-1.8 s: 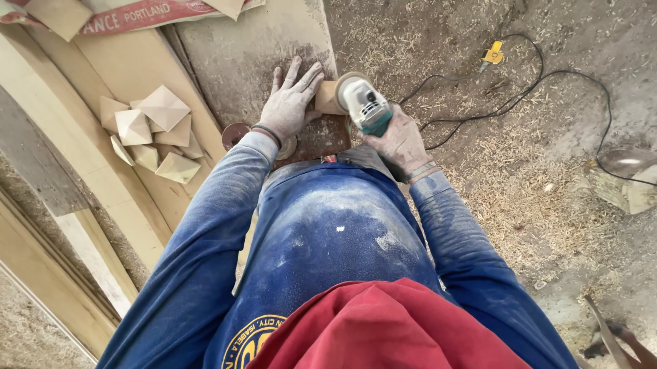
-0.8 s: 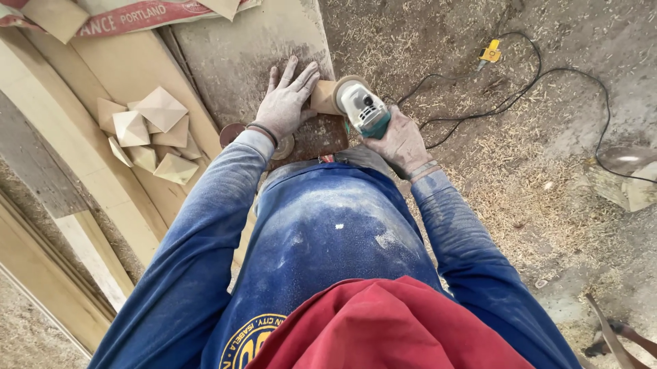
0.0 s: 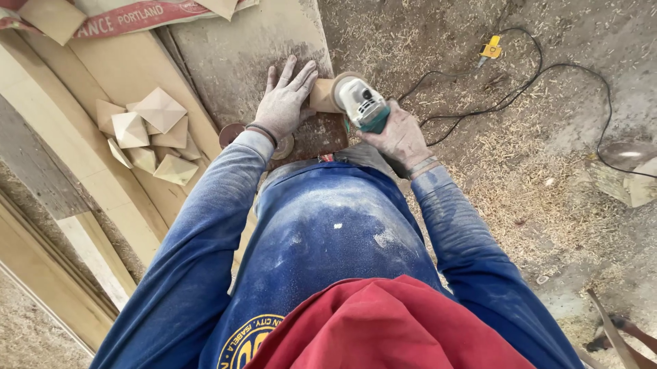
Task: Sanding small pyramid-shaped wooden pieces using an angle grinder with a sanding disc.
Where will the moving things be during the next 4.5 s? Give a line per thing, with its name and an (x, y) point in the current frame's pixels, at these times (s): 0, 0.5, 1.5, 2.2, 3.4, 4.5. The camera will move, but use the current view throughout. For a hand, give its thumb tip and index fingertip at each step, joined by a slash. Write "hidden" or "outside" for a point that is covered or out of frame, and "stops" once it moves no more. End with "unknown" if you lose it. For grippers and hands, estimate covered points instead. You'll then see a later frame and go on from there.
teal and white angle grinder: (363, 106) (379, 104) (370, 130) (387, 123) (362, 108) (359, 110)
right hand: (359, 132)/(382, 113) (369, 131)/(393, 110) (367, 157)/(388, 139) (378, 151)/(398, 128) (357, 136)/(382, 118) (356, 137)/(379, 114)

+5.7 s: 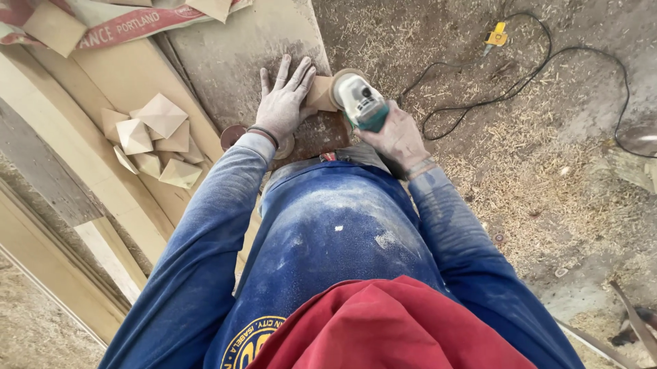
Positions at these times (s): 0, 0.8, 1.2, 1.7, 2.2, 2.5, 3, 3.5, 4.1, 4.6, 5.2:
teal and white angle grinder: (362, 104) (396, 116) (380, 109) (376, 104) (371, 102) (367, 105) (402, 116) (399, 120) (372, 112) (373, 109) (380, 112)
small wooden pyramid: (320, 93) (321, 91) (326, 96) (325, 96) (324, 97) (324, 95) (314, 114) (322, 96) stops
left hand: (315, 114)/(313, 69) (321, 115)/(302, 79) (317, 117)/(309, 69) (314, 117)/(311, 73) (313, 118)/(312, 74) (313, 117)/(311, 73) (304, 128)/(293, 102) (317, 107)/(294, 87) (316, 116)/(317, 69) stops
right hand: (358, 133)/(382, 115) (385, 143)/(408, 120) (372, 138)/(395, 114) (367, 134)/(388, 111) (367, 133)/(390, 110) (364, 134)/(386, 114) (391, 142)/(409, 120) (389, 145)/(406, 119) (367, 139)/(388, 118) (365, 137)/(387, 117) (371, 138)/(390, 117)

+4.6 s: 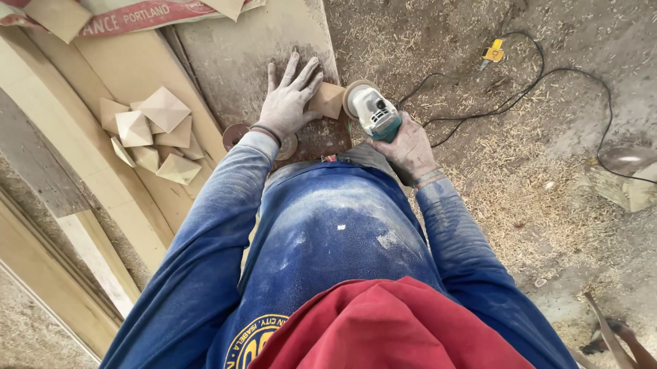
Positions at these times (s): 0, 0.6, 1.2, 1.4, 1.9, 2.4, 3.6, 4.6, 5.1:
teal and white angle grinder: (377, 115) (384, 118) (392, 118) (386, 113) (378, 111) (369, 109) (455, 117) (476, 92) (458, 97)
small wooden pyramid: (327, 99) (328, 100) (327, 92) (326, 88) (325, 91) (324, 90) (120, 134) stops
small wooden pyramid: (59, 15) (59, 15) (59, 15) (59, 15) (59, 15) (59, 15) (59, 15) (90, 8) (289, 84)
left hand: (316, 120)/(322, 74) (318, 120)/(322, 74) (322, 114)/(315, 72) (321, 112)/(314, 61) (317, 115)/(316, 64) (317, 115)/(316, 64) (138, 151)/(82, 148) (82, 6)/(85, 22) (286, 89)/(280, 88)
right hand: (368, 142)/(390, 123) (374, 144)/(393, 123) (381, 146)/(401, 126) (378, 141)/(397, 116) (369, 139)/(390, 117) (364, 137)/(386, 117) (441, 130)/(449, 111) (459, 109)/(470, 88) (445, 107)/(456, 84)

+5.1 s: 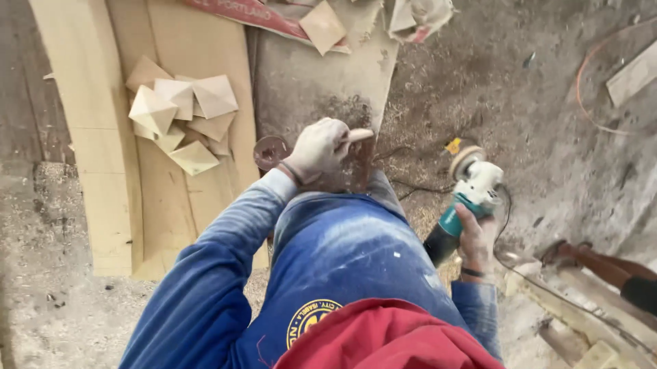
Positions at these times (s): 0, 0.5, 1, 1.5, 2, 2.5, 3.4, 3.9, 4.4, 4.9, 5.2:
teal and white angle grinder: (470, 201) (421, 184) (380, 173) (405, 160) (386, 165) (415, 164) (373, 153) (406, 144) (387, 145) stops
small wooden pyramid: (354, 136) (366, 139) (369, 135) (362, 137) (360, 135) (361, 129) (369, 118) stops
left hand: (345, 137)/(341, 134) (367, 152)/(369, 124) (359, 147)/(370, 121) (362, 144)/(369, 122) (353, 144)/(368, 122) (354, 137)/(356, 117) (361, 126)/(373, 101) stops
right hand: (461, 205)/(468, 190) (407, 206)/(430, 183) (376, 199)/(402, 174) (393, 188)/(423, 171) (382, 192)/(407, 174) (400, 190)/(424, 175) (365, 182)/(395, 166) (387, 170)/(418, 158) (376, 175)/(410, 160) stops

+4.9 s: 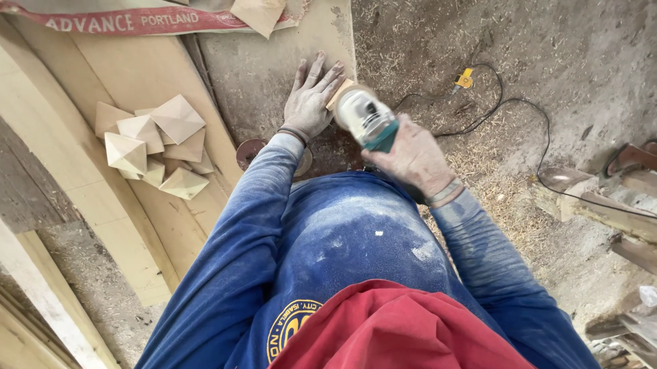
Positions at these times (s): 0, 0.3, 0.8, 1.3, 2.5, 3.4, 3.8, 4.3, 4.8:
teal and white angle grinder: (368, 121) (367, 118) (405, 105) (400, 110) (391, 96) (424, 104) (399, 119) (356, 125) (362, 123)
small wooden pyramid: (340, 94) (339, 94) (337, 93) (346, 82) (347, 80) (341, 96) (338, 96) (345, 88) (346, 90)
left hand: (339, 103)/(344, 74) (341, 104)/(342, 72) (339, 107)/(336, 81) (351, 94)/(341, 61) (350, 90)/(351, 60) (332, 110)/(327, 102) (346, 109)/(344, 83) (340, 108)/(344, 75) (337, 104)/(344, 77)
right hand: (365, 154)/(390, 130) (364, 152)/(395, 128) (391, 143)/(413, 118) (386, 145)/(407, 115) (383, 130)/(410, 107) (406, 131)/(427, 112) (385, 155)/(408, 125) (355, 161)/(384, 136) (359, 159)/(387, 133)

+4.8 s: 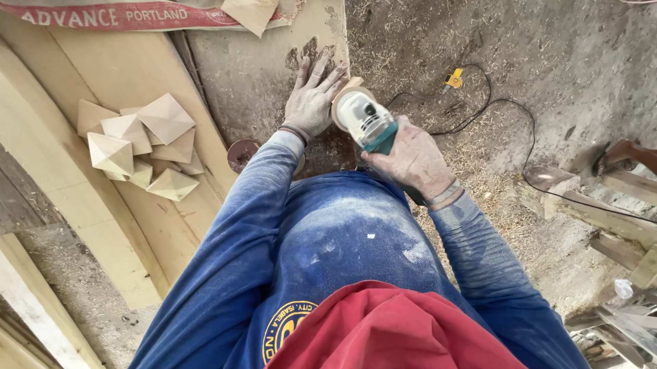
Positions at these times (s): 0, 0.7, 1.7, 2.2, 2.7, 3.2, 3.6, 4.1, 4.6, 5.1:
teal and white angle grinder: (366, 122) (370, 119) (371, 116) (371, 116) (412, 96) (444, 138) (432, 150) (419, 152) (386, 132) (391, 132)
small wooden pyramid: (349, 88) (349, 88) (348, 84) (342, 89) (342, 88) (340, 97) (329, 107) (339, 107) (345, 112) (346, 112)
left hand: (339, 102)/(347, 75) (343, 103)/(349, 74) (340, 102)/(344, 73) (338, 100)/(346, 73) (339, 98)/(346, 71) (339, 107)/(337, 96) (326, 117)/(324, 95) (332, 124)/(322, 89) (336, 132)/(336, 88) (335, 130)/(338, 85)
right hand: (364, 157)/(391, 132) (367, 152)/(394, 128) (370, 151)/(400, 129) (367, 150)/(393, 131) (397, 131)/(422, 113) (428, 154)/(437, 145) (418, 169)/(425, 156) (409, 175)/(418, 156) (379, 158)/(398, 141) (384, 160)/(403, 142)

